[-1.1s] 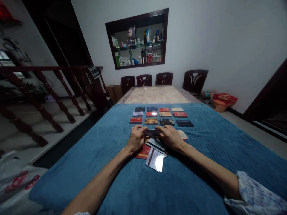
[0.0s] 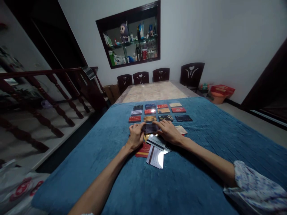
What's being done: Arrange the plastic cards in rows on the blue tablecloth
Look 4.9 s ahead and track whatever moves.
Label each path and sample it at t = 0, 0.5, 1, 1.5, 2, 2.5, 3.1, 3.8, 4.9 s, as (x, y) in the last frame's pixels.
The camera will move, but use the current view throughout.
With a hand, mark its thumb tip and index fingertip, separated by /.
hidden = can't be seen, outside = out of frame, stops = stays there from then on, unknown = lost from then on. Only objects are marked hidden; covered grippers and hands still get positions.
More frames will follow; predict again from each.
lavender plastic card: (151, 128) (149, 128) (146, 126) (141, 122) (137, 115) (136, 112) stops
left hand: (142, 132)/(146, 125) (143, 134)/(146, 123) (141, 131)/(143, 121) (137, 127)/(139, 120) (133, 121)/(136, 115) (132, 116)/(134, 113) (132, 116)/(134, 114) (132, 117)/(135, 114) (133, 116)/(137, 113)
right hand: (158, 131)/(152, 123) (157, 132)/(152, 123) (153, 129)/(149, 121) (147, 126)/(145, 119) (143, 120)/(143, 115) (141, 115)/(141, 112) (141, 115)/(140, 113) (141, 116)/(140, 113) (145, 113)/(144, 113)

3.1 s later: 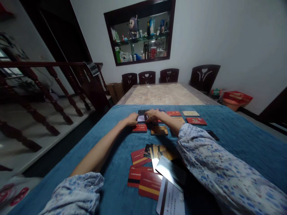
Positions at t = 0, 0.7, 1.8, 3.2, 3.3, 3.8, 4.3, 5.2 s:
cream plastic card: (194, 154) (194, 154) (194, 154) (194, 154) (194, 154) (200, 152) (199, 150) (203, 149)
left hand: (135, 123)/(138, 120) (135, 123)/(139, 120) (137, 124)/(142, 120) (191, 170)/(196, 172) (195, 175)/(202, 175) (199, 160)/(194, 159) (193, 156)/(190, 157) (188, 148)/(193, 151)
right hand: (147, 122)/(146, 119) (147, 124)/(146, 120) (152, 121)/(151, 120) (208, 164)/(205, 163) (209, 164)/(205, 161) (207, 159)/(197, 151) (209, 157)/(201, 152) (221, 150)/(210, 146)

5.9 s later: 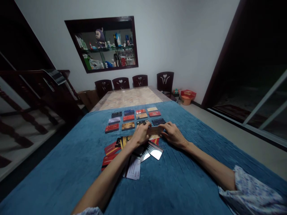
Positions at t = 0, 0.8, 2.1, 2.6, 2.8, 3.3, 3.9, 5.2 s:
cream plastic card: (155, 130) (155, 129) (154, 121) (153, 111) (153, 109) stops
left hand: (147, 133)/(151, 128) (148, 131)/(151, 128) (150, 127)/(150, 121) (148, 118)/(149, 115) (148, 115)/(149, 112) (149, 111)/(149, 110) stops
right hand: (163, 132)/(158, 127) (164, 131)/(158, 123) (161, 125)/(156, 118) (159, 116)/(157, 113) (158, 113)/(158, 111) (158, 110)/(157, 109) (157, 111)/(156, 110) (158, 107)/(156, 108)

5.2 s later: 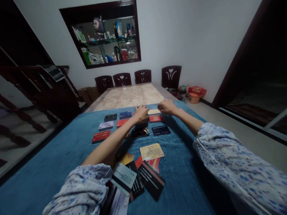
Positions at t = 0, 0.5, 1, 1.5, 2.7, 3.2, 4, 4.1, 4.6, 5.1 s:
black plastic card with white text: (151, 180) (151, 180) (151, 180) (151, 180) hidden (162, 181) (159, 168) (159, 167) (159, 161) (158, 159)
left hand: (146, 116)/(149, 114) (144, 123)/(148, 122) (142, 137)/(147, 135) (145, 158)/(148, 156) (159, 197)/(166, 183) (170, 200)/(158, 182) (150, 176)/(151, 176) (147, 172)/(151, 171) (144, 172)/(153, 157) (141, 168)/(151, 152)
right hand: (161, 110)/(158, 110) (160, 116)/(159, 117) (160, 129)/(160, 131) (160, 145)/(161, 146) (169, 170)/(153, 167) (171, 170)/(160, 168) (168, 166)/(162, 166) (168, 164)/(161, 162) (168, 161)/(160, 152) (168, 162)/(159, 151)

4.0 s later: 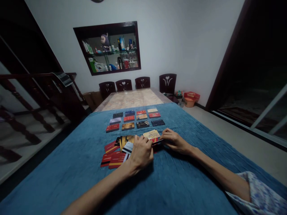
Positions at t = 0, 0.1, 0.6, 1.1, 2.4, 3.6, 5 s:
black plastic card with white text: (157, 142) (157, 142) (157, 140) (155, 138) (154, 138) (140, 134) (117, 116)
left hand: (150, 147)/(152, 148) (149, 145)/(151, 145) (146, 146)/(152, 138) (145, 144)/(151, 134) (147, 145)/(149, 133) (134, 141)/(136, 133) (113, 121)/(116, 117)
right hand: (162, 141)/(158, 142) (162, 140)/(158, 140) (163, 141)/(157, 135) (163, 141)/(157, 133) (159, 142)/(154, 130) (146, 139)/(143, 130) (123, 119)/(123, 115)

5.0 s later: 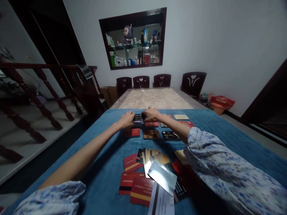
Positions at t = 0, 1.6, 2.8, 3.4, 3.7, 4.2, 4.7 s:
left hand: (132, 122)/(136, 118) (132, 120)/(136, 118) (130, 119)/(134, 113) (132, 124)/(137, 122) (135, 133)/(141, 130) (147, 155)/(152, 155) (150, 179)/(162, 172)
right hand: (144, 122)/(144, 117) (143, 120)/(142, 116) (143, 116)/(141, 114) (142, 122)/(141, 124) (146, 132)/(146, 132) (156, 149)/(157, 149) (166, 176)/(163, 173)

